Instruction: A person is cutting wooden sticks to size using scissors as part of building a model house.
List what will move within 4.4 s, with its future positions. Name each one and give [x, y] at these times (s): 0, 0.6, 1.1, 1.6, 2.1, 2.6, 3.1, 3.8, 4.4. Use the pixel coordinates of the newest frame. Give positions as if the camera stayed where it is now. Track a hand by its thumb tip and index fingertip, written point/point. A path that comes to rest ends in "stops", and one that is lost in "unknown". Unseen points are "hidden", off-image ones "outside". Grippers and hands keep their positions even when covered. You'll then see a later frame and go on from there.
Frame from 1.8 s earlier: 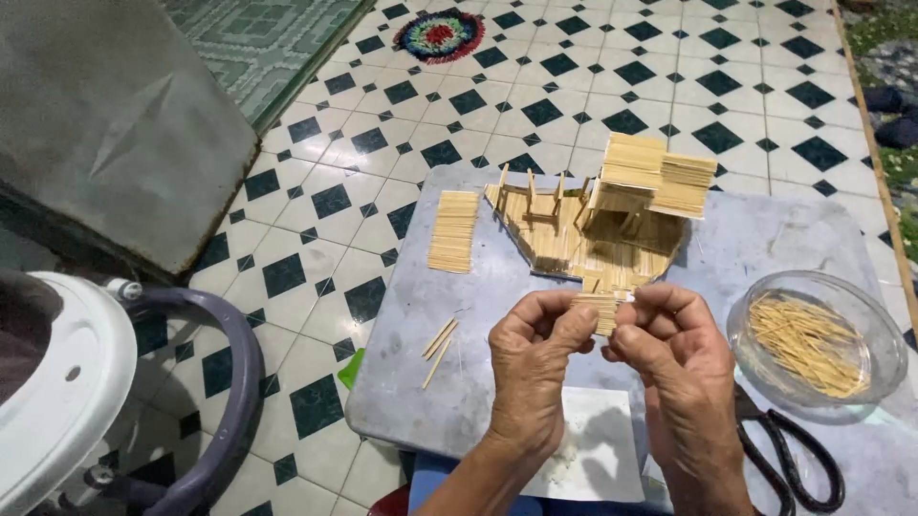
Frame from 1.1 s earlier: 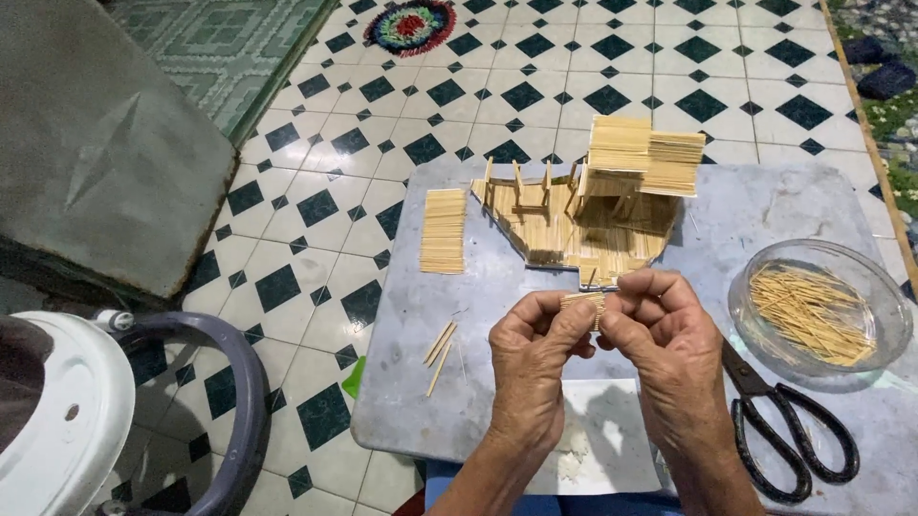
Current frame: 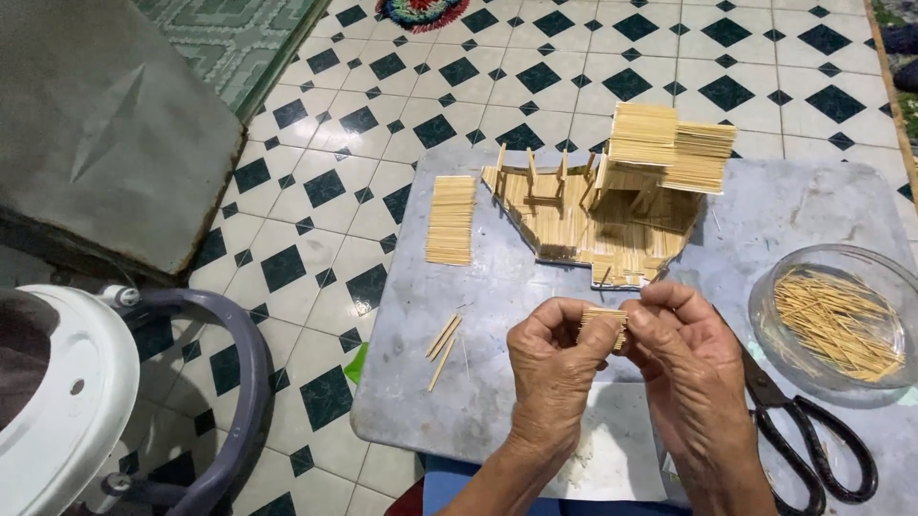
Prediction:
small panel of wooden sticks: [605, 325] [607, 320] [614, 320] [616, 329] [629, 333] [618, 323] [660, 317] [651, 316] [653, 319]
left hand: [615, 320]/[613, 321] [621, 312]/[608, 319] [623, 316]/[619, 320] [628, 329]/[624, 329] [631, 330]/[624, 328] [621, 321]/[618, 320] [670, 315]/[662, 318] [653, 314]/[652, 317] [657, 317]/[653, 320]
right hand: [634, 314]/[646, 294] [638, 313]/[646, 297] [634, 332]/[646, 308] [645, 341]/[662, 322] outside/[889, 465] outside outside outside outside

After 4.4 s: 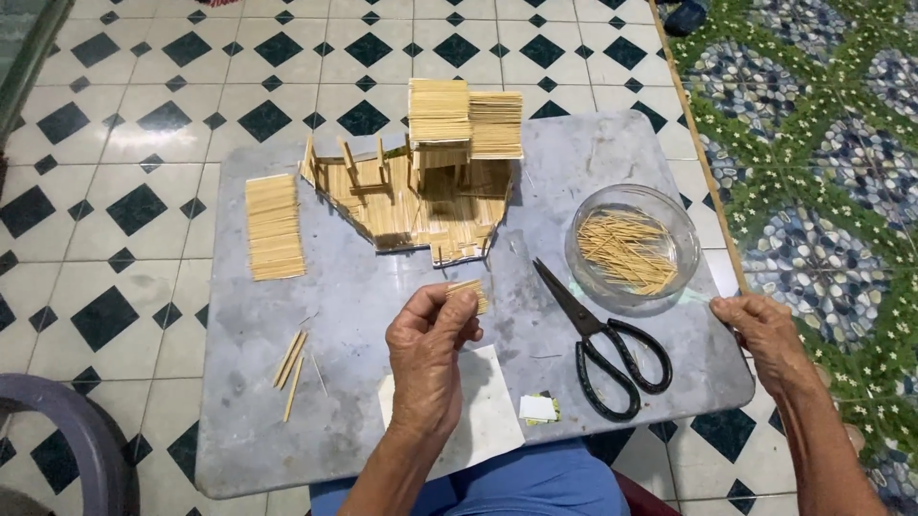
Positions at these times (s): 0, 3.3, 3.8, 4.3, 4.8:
small panel of wooden sticks: [468, 297] [456, 333] [508, 355] [509, 347] [504, 348]
left hand: [470, 294]/[469, 297] [463, 327]/[454, 336] [515, 349]/[507, 349] [514, 344]/[506, 350] [505, 340]/[501, 340]

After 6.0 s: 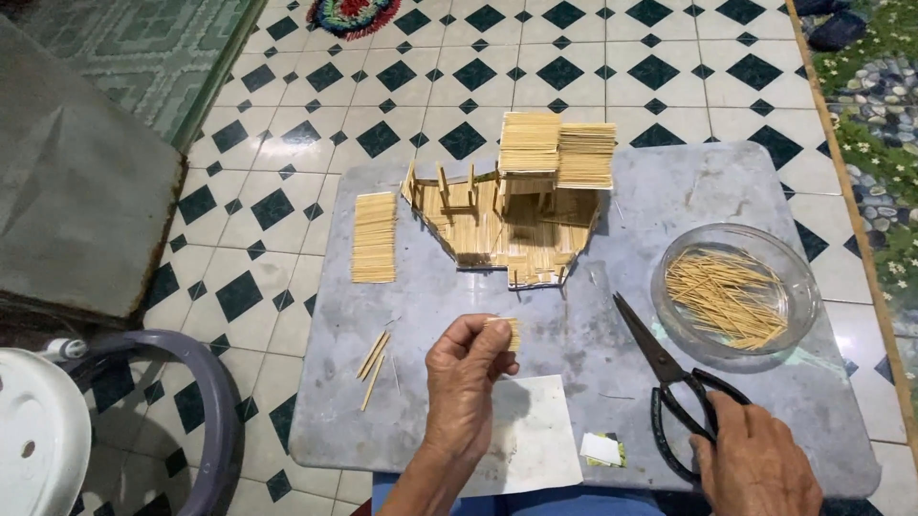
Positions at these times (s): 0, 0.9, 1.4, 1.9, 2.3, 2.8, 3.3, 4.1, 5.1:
small panel of wooden sticks: [505, 334] [503, 338] [508, 347] [512, 346] [500, 350] [539, 390] [565, 404] [567, 416] [525, 347]
large black scissors: [677, 383] [755, 376] [788, 406] [710, 406] [610, 414] [657, 366] [635, 362] [630, 377] [592, 419]
left hand: [503, 325]/[501, 328] [503, 331]/[501, 333] [508, 340]/[506, 344] [514, 339]/[509, 341] [498, 343]/[491, 344] [543, 385]/[537, 386] [566, 399]/[562, 405] [567, 411]/[567, 411] [530, 346]/[526, 344]
right hand: [696, 448]/[715, 395] [774, 409]/[715, 407] [712, 424]/[735, 400] [702, 476]/[673, 420] [583, 470]/[641, 412] [609, 410]/[649, 344] [588, 407]/[632, 343] [584, 412]/[629, 350] [583, 467]/[577, 396]

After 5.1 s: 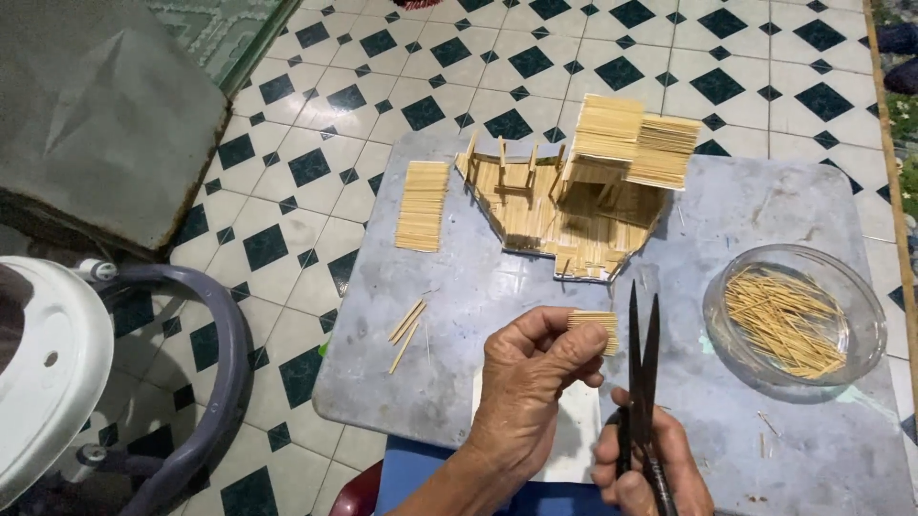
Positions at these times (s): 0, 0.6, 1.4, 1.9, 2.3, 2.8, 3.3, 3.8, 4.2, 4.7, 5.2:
small panel of wooden sticks: [594, 333] [607, 331] [611, 335] [608, 335] [612, 342] [613, 345] [601, 352] [596, 353] [596, 352] [597, 344] [594, 338]
large black scissors: [641, 419] [634, 424] [629, 416] [630, 418] [632, 422] [632, 429] [622, 431] [618, 434] [617, 434] [623, 427] [639, 418]
left hand: [601, 332]/[593, 330] [616, 340]/[608, 329] [620, 347]/[610, 325] [614, 347]/[600, 330] [620, 354]/[607, 336] [622, 361]/[605, 338] [579, 360]/[601, 351] [568, 331]/[591, 356] [607, 357]/[600, 354] [608, 347]/[601, 347] [599, 338]/[595, 346]
right hand: [627, 465]/[621, 394] [617, 462]/[618, 397] [602, 462]/[625, 397] [585, 460]/[643, 391] [587, 462]/[641, 393] [592, 463]/[631, 403] [594, 468]/[618, 411] [589, 475]/[617, 410] [591, 474]/[616, 410] [599, 458]/[612, 407] [620, 461]/[626, 400]

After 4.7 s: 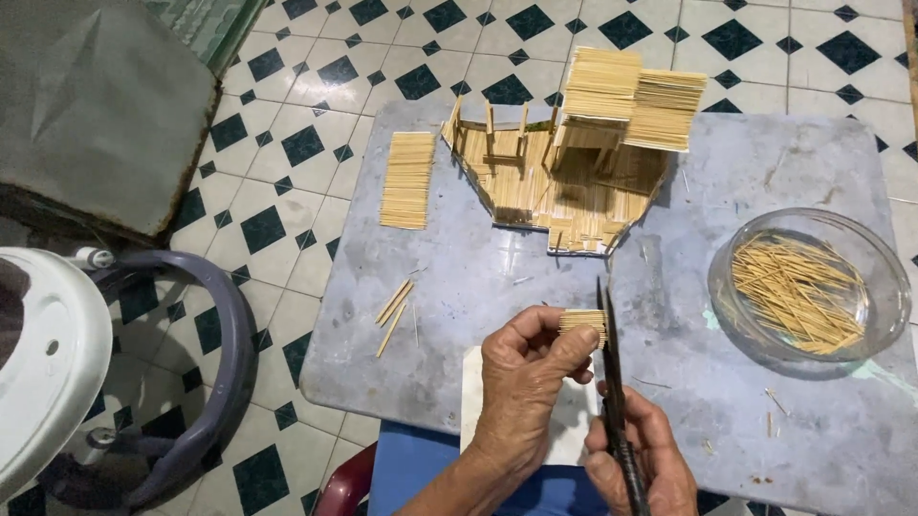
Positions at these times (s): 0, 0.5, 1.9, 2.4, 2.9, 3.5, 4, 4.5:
small panel of wooden sticks: [582, 327] [580, 320] [577, 329] [582, 333] [578, 333] [592, 362] [599, 376] [592, 386]
large black scissors: [615, 410] [632, 402] [616, 407] [655, 408] [665, 399] [715, 352] [694, 335] [668, 337]
left hand: [593, 330]/[587, 329] [585, 320]/[582, 328] [581, 327]/[576, 340] [596, 343]/[581, 335] [582, 355]/[580, 334] [600, 372]/[589, 363] [610, 383]/[602, 372] [601, 385]/[601, 392]
right hand: [589, 444]/[605, 388] [610, 447]/[619, 383] [591, 447]/[605, 393] [616, 429]/[633, 384] [623, 421]/[639, 376] [635, 374]/[693, 321] [627, 370]/[679, 311] [614, 383]/[655, 311]

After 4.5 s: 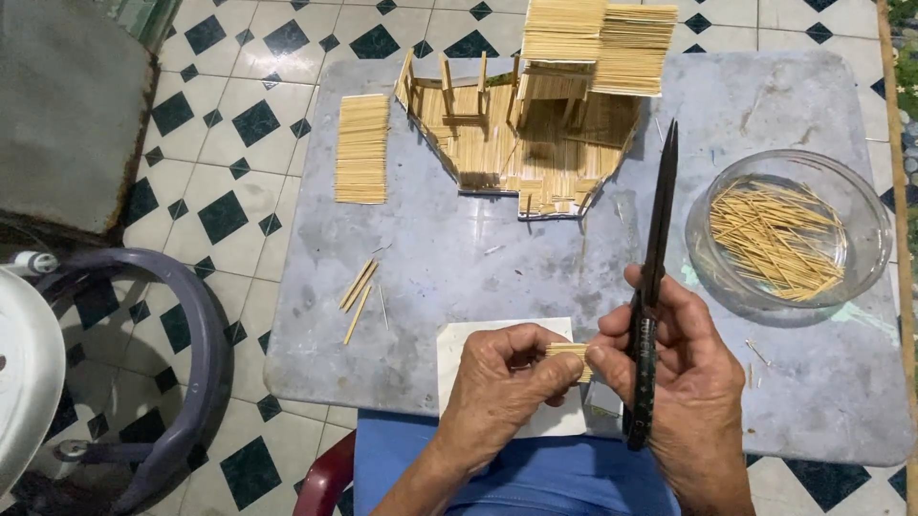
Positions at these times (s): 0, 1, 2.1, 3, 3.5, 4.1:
small panel of wooden sticks: [569, 360] [566, 353] [543, 328] [546, 341] stops
large black scissors: [647, 301] [650, 320] [624, 388] [605, 395] stops
left hand: [578, 359]/[579, 364] [580, 358]/[577, 358] [556, 333]/[561, 334] [560, 342]/[565, 349] stops
right hand: [593, 354]/[632, 273] [592, 363]/[638, 292] [593, 454]/[624, 367] [565, 456]/[603, 375] [572, 455]/[600, 376] [569, 452]/[595, 378]

